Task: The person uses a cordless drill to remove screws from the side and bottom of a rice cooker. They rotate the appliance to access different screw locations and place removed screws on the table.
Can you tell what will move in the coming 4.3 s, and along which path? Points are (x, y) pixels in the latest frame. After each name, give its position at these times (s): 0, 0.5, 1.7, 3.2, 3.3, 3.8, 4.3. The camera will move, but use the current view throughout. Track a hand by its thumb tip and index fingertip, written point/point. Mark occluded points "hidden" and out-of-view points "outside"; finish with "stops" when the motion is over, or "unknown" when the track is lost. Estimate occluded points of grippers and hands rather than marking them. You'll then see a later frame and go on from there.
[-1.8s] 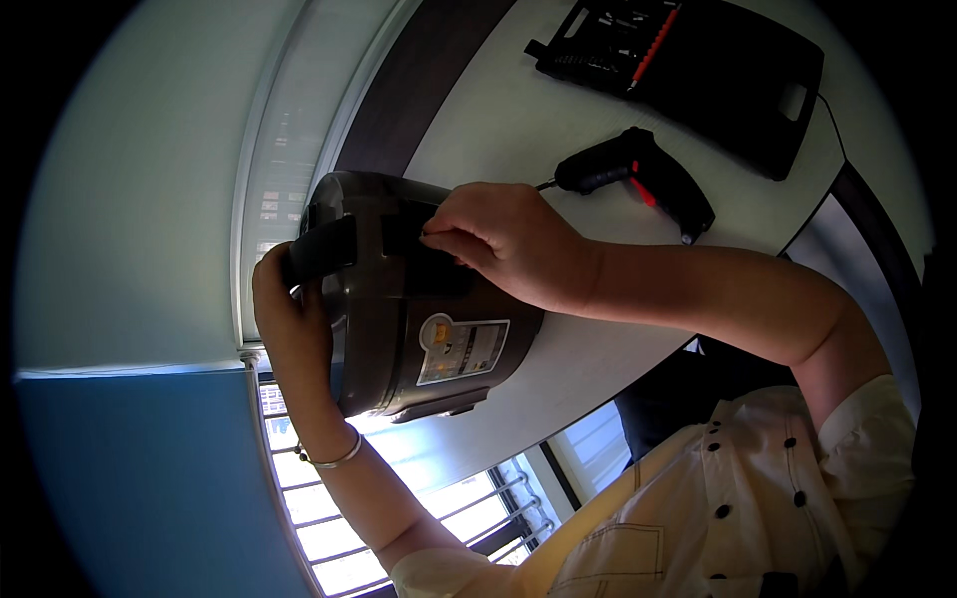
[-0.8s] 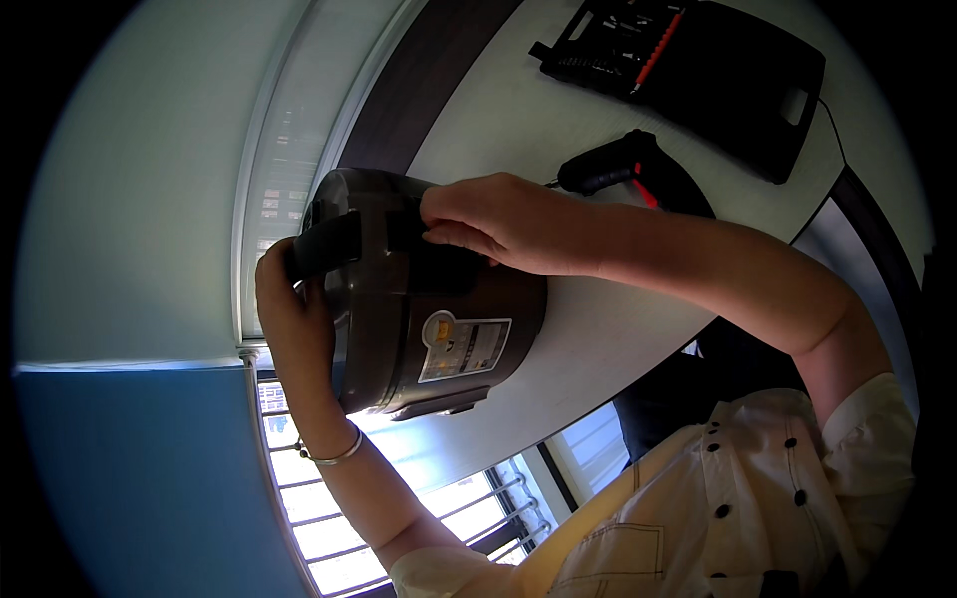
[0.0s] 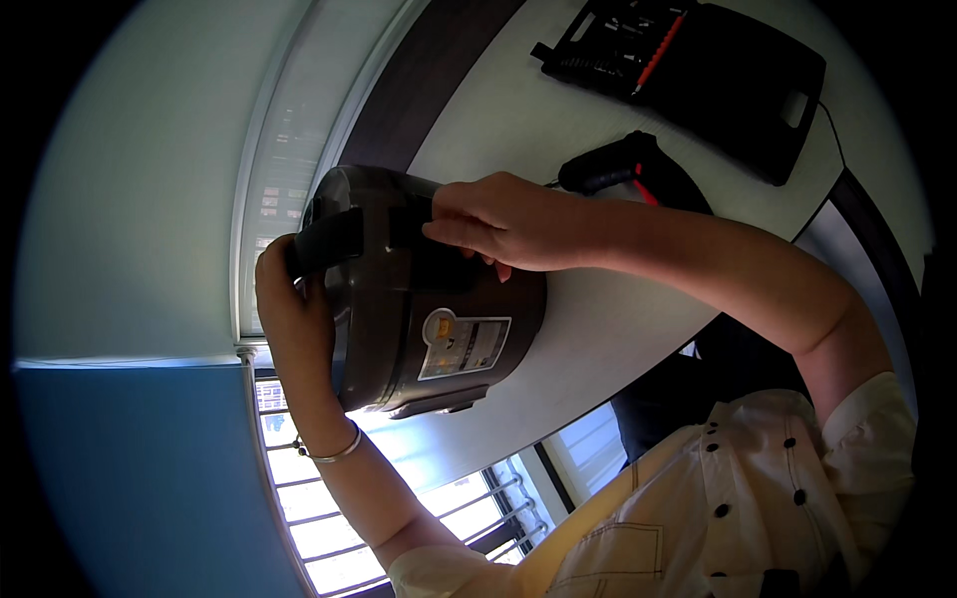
black and red cordless drill: (639, 160) (639, 160) (631, 169) (679, 208) (682, 211) (721, 148) (687, 243)
left hand: (312, 265)/(294, 234) (313, 264)/(294, 236) (316, 263)/(297, 234) (414, 245)/(396, 237) (421, 260)/(402, 253) (543, 407)/(538, 404) (362, 403)/(360, 399)
right hand: (431, 229)/(454, 242) (432, 230)/(456, 244) (641, 201)/(665, 174) (700, 286)/(684, 242) (701, 288)/(686, 235) (732, 259)/(702, 184) (743, 324)/(688, 285)

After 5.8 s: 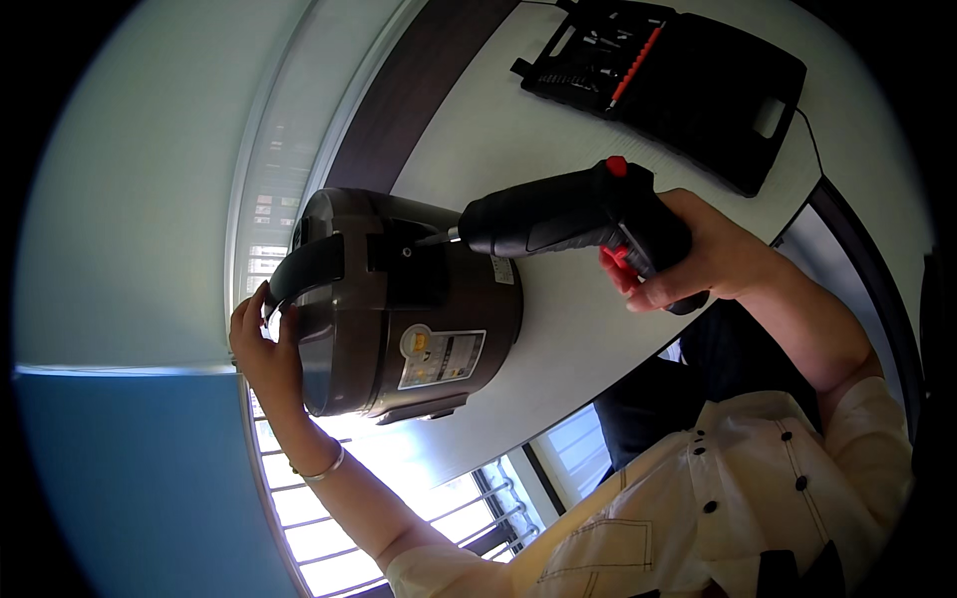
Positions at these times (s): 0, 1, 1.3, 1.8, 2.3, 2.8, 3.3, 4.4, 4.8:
black and red cordless drill: (591, 209) (577, 210) (576, 210) (578, 207) stops
right hand: (644, 310)/(613, 267) (633, 308)/(617, 274) (633, 306)/(614, 274) (636, 302)/(605, 266) (631, 295)/(612, 262) (632, 292)/(614, 262) (629, 290)/(617, 260) stops

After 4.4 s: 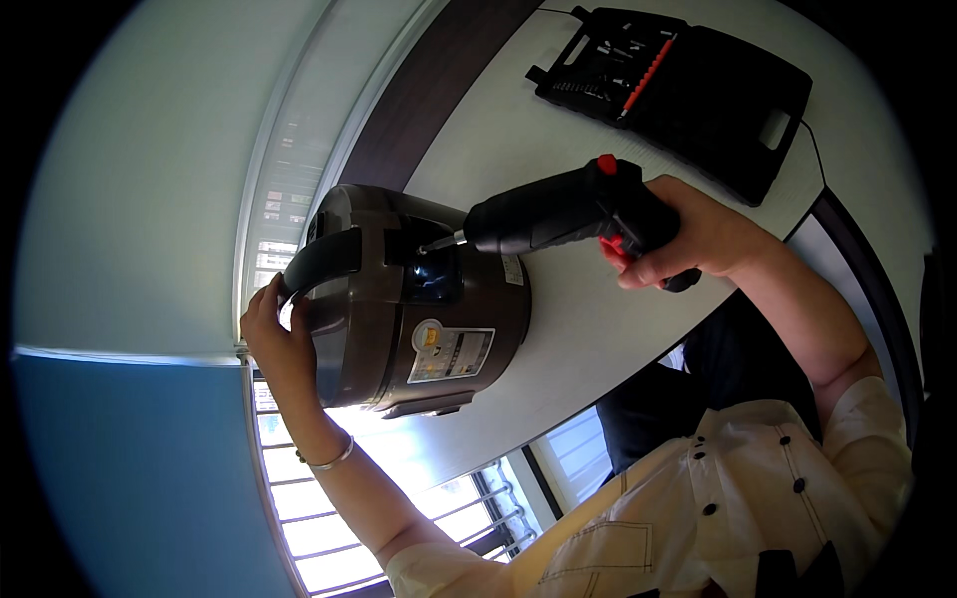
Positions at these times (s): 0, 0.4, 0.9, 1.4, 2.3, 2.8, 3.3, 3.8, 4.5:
black and red cordless drill: (585, 205) (584, 206) (585, 207) (595, 168) (623, 175) (617, 183) (608, 196) (604, 199) (621, 184)
right hand: (632, 292)/(622, 262) (631, 292)/(621, 258) (629, 290)/(621, 258) (620, 260)/(613, 234) (618, 225)/(611, 212) (614, 239)/(613, 226) (606, 250)/(602, 239) (602, 255)/(601, 242) (612, 238)/(609, 222)

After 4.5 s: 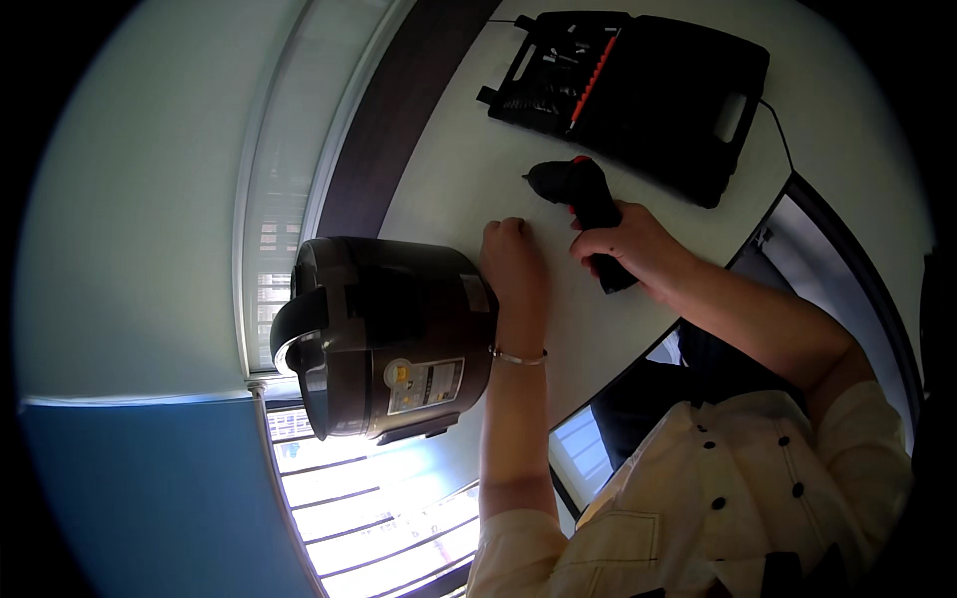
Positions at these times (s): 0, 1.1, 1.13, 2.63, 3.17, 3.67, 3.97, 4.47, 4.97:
brown rice cooker: (386, 336) (386, 336) (386, 336) (376, 343) (404, 302) (400, 315) (395, 323) stops
black and red cordless drill: (585, 191) (585, 169) (582, 172) (587, 155) stops
left hand: (523, 227)/(517, 223) (555, 255)/(549, 234) (554, 266)/(549, 244) (431, 412)/(437, 391) (424, 407)/(444, 373) (420, 411)/(429, 382) (417, 422)/(422, 394) (412, 441)/(405, 415) (419, 446)/(394, 423)
right hand: (576, 251)/(575, 233) (578, 219)/(585, 200) (580, 218)/(588, 197) (307, 312)/(259, 297) (309, 274)/(285, 252) (305, 292)/(277, 263) (306, 293)/(274, 263) (307, 290)/(281, 263) (327, 255)/(297, 235)

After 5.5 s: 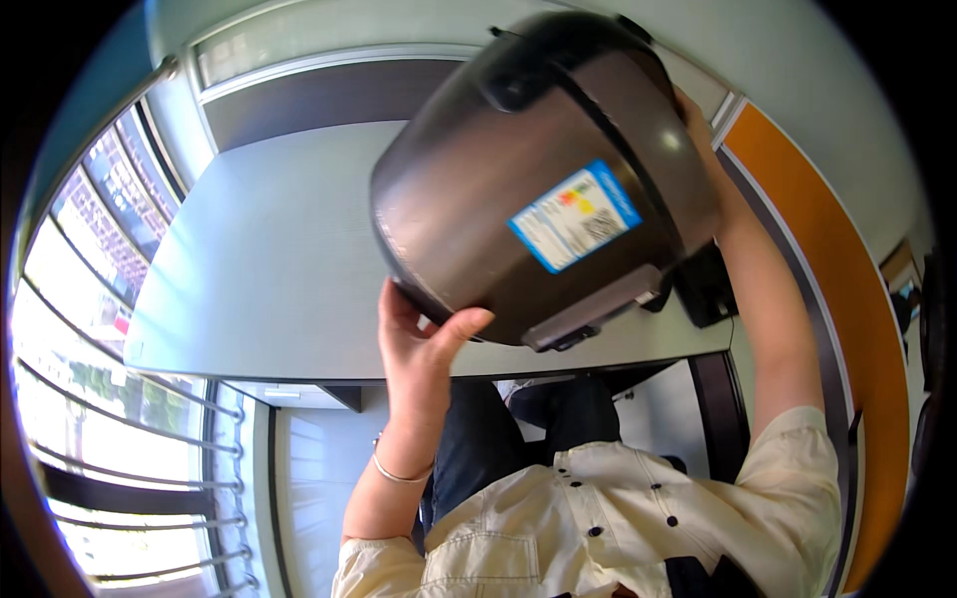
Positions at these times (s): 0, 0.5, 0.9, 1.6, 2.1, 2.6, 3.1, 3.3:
brown rice cooker: (546, 187) (569, 184) (557, 194) (534, 191) (506, 183) (465, 176) (441, 162) (476, 168)
left hand: (490, 311)/(431, 261) (567, 331)/(450, 270) (569, 360)/(440, 300) (582, 321)/(430, 255) (497, 305)/(387, 234) (355, 255)/(294, 140) (340, 244)/(280, 157) (378, 270)/(298, 156)
right hand: (638, 115)/(636, 90) (672, 124)/(668, 105) (646, 131)/(641, 115) (637, 124)/(629, 113) (617, 104)/(609, 99) (523, 86)/(515, 88) (506, 85)/(500, 93) (565, 63)/(544, 86)

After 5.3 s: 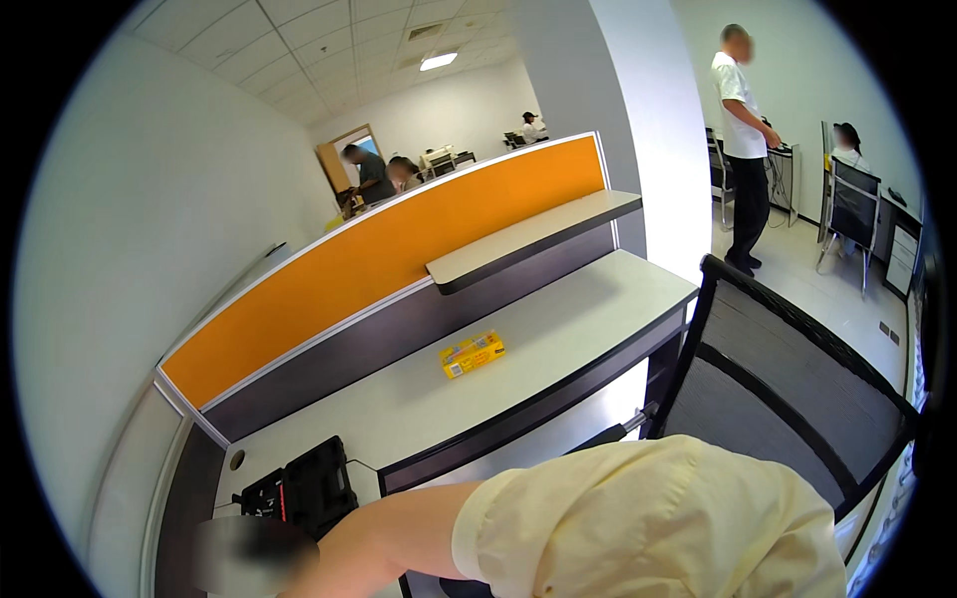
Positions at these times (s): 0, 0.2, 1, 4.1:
right hand: outside outside outside (305, 571)/(304, 564)

